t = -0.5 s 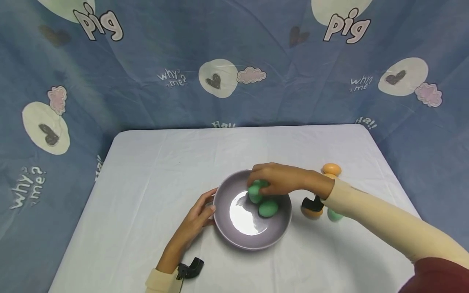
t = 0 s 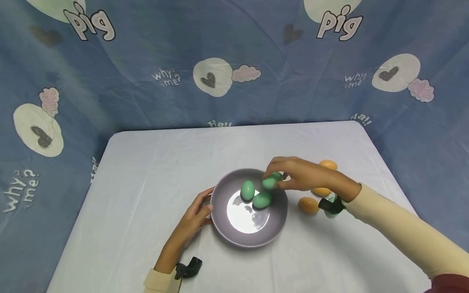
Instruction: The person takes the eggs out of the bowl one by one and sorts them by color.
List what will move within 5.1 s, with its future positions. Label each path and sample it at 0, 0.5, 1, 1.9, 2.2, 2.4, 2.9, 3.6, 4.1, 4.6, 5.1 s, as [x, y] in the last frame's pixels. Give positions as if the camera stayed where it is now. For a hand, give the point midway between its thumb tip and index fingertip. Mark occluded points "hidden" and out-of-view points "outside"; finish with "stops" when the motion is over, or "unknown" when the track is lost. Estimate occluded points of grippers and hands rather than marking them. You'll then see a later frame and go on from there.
green egg: [272, 181] [304, 176] [343, 178] [349, 179] [348, 181] stops
right hand: [263, 183] [295, 179] [330, 178] [338, 177] [337, 178] [336, 179] [338, 175] [288, 168] [251, 174] [235, 182] [231, 188]

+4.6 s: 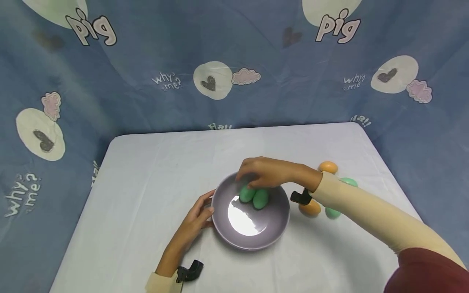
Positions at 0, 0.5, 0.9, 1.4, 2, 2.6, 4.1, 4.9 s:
green egg: [247, 193] [247, 193] [245, 194] [245, 195] [245, 197] [245, 193] [267, 182] [300, 172]
right hand: [236, 184] [232, 190] [233, 195] [234, 198] [234, 202] [234, 197] [255, 186] [289, 175]

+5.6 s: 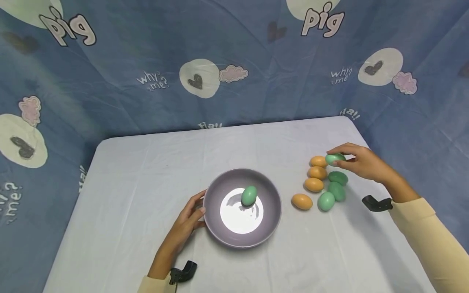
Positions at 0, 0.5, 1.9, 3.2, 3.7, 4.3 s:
green egg: [335, 159] [335, 163] [335, 167] stops
right hand: [322, 159] [322, 160] [322, 165] [313, 156] [282, 159] [252, 170]

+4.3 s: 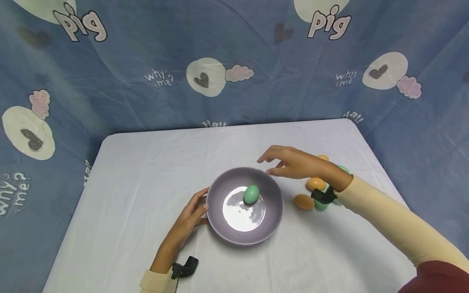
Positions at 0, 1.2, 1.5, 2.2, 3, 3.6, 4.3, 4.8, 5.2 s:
green egg: [251, 195] [250, 195] [249, 194] [248, 195] [247, 196] [248, 194] [254, 186] [271, 175] [302, 172]
right hand: [256, 169] [239, 192] [239, 195] [237, 198] [238, 201] [238, 199] [244, 190] [261, 179] [292, 174]

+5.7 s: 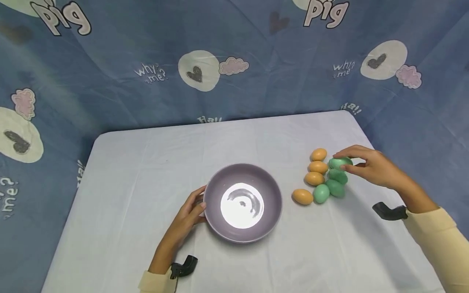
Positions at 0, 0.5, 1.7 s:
green egg: [340, 164] [358, 168] [355, 177]
right hand: [330, 163] [345, 166] [341, 172]

